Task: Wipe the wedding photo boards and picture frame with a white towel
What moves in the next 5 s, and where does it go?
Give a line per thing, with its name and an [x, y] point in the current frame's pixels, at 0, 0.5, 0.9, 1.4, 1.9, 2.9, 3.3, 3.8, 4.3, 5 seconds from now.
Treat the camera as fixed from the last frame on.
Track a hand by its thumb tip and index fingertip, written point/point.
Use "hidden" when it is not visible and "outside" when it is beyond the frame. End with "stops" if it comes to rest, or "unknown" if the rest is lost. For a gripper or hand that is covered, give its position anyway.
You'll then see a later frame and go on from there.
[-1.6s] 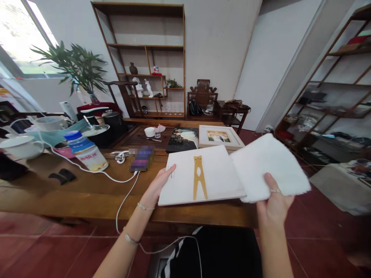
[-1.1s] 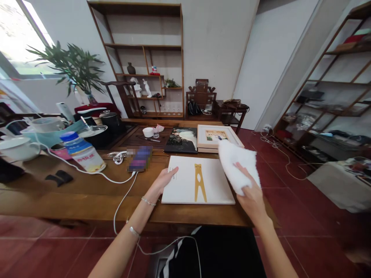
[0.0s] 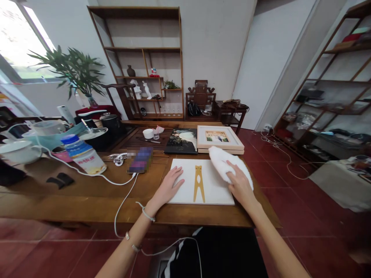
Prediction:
white towel: [231, 168] [228, 185] [223, 172] [231, 204] [214, 172] [207, 196] [207, 170] [205, 198] [203, 169] [206, 171]
right hand: [235, 183]/[221, 177] [235, 204]/[213, 198] [229, 189]/[212, 181] [236, 226]/[212, 215] [211, 185]/[199, 177] [204, 214]/[189, 207] [204, 181]/[191, 174] [200, 216]/[187, 213] [197, 183]/[187, 176] [204, 183]/[192, 179]

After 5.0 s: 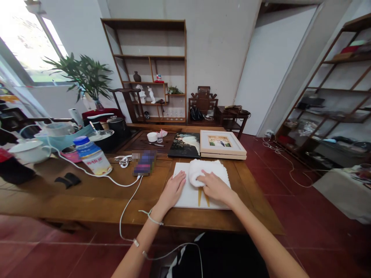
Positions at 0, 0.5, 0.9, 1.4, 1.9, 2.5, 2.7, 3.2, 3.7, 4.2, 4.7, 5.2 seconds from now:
white towel: [209, 175] [199, 167] [232, 184] [227, 182] [231, 195] [220, 168] [224, 176] [225, 180] [224, 180] [220, 172] [216, 201] [210, 171]
right hand: [207, 188]/[195, 183] [200, 177]/[189, 171] [234, 200]/[221, 192] [230, 199]/[216, 190] [234, 215]/[220, 210] [221, 179]/[210, 173] [223, 190]/[211, 183] [228, 196]/[214, 191] [225, 196]/[212, 190] [220, 186]/[207, 179] [215, 222]/[198, 216] [206, 182]/[195, 176]

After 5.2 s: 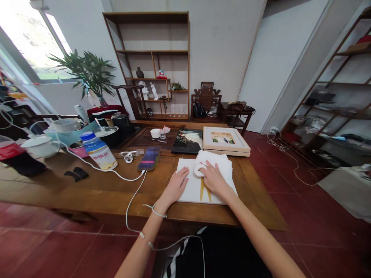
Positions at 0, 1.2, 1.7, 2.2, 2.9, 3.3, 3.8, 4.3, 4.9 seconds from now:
white towel: [214, 167] [201, 190] [204, 166] [205, 163] [233, 189] [224, 165] [236, 198] [227, 168] [223, 169]
right hand: [209, 178]/[199, 172] [202, 208]/[189, 212] [211, 177]/[200, 175] [209, 174]/[197, 169] [238, 206]/[223, 201] [225, 176]/[215, 172] [249, 221]/[231, 219] [229, 181]/[218, 177] [222, 182]/[210, 176]

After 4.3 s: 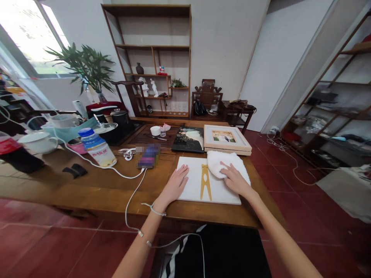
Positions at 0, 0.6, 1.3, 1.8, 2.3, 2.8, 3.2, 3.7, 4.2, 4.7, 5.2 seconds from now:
white towel: [227, 167] [223, 168] [215, 176] [215, 188] [211, 165] [207, 191] [205, 164] [213, 161] [236, 202] [228, 166] [232, 192]
right hand: [230, 180]/[219, 176] [222, 181]/[211, 175] [213, 193]/[200, 187] [213, 204]/[199, 199] [206, 175]/[196, 170] [214, 209]/[199, 211] [202, 173]/[190, 169] [213, 171]/[203, 167] [239, 226]/[221, 218] [226, 175]/[215, 170] [234, 210]/[218, 204]

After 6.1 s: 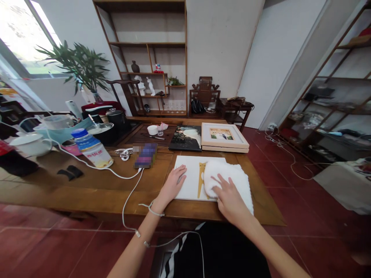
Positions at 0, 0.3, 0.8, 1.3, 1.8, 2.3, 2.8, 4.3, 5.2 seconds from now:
white towel: [227, 182] [229, 182] [223, 178] [213, 168] [213, 185] [210, 188] [193, 161] [228, 177] [227, 176]
right hand: [224, 199]/[211, 192] [226, 201]/[213, 193] [218, 192]/[207, 185] [205, 181]/[197, 175] [217, 202]/[203, 201] [211, 205]/[198, 204] [191, 170]/[182, 167] [230, 196]/[216, 192] [229, 193]/[216, 189]

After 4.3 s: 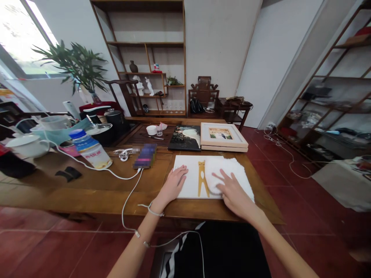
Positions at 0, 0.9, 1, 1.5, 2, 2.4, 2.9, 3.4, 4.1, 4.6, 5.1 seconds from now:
white towel: [227, 177] [227, 176] [232, 189] [219, 163] [214, 186] [209, 162] [213, 176] [199, 176] [208, 168] [195, 158] [229, 162]
right hand: [230, 195]/[216, 192] [229, 192]/[216, 188] [237, 206]/[221, 204] [217, 174]/[206, 168] [214, 204]/[199, 201] [205, 173]/[195, 169] [220, 193]/[206, 193] [201, 193]/[189, 196] [216, 182]/[203, 183] [197, 168]/[187, 165] [228, 171]/[218, 166]

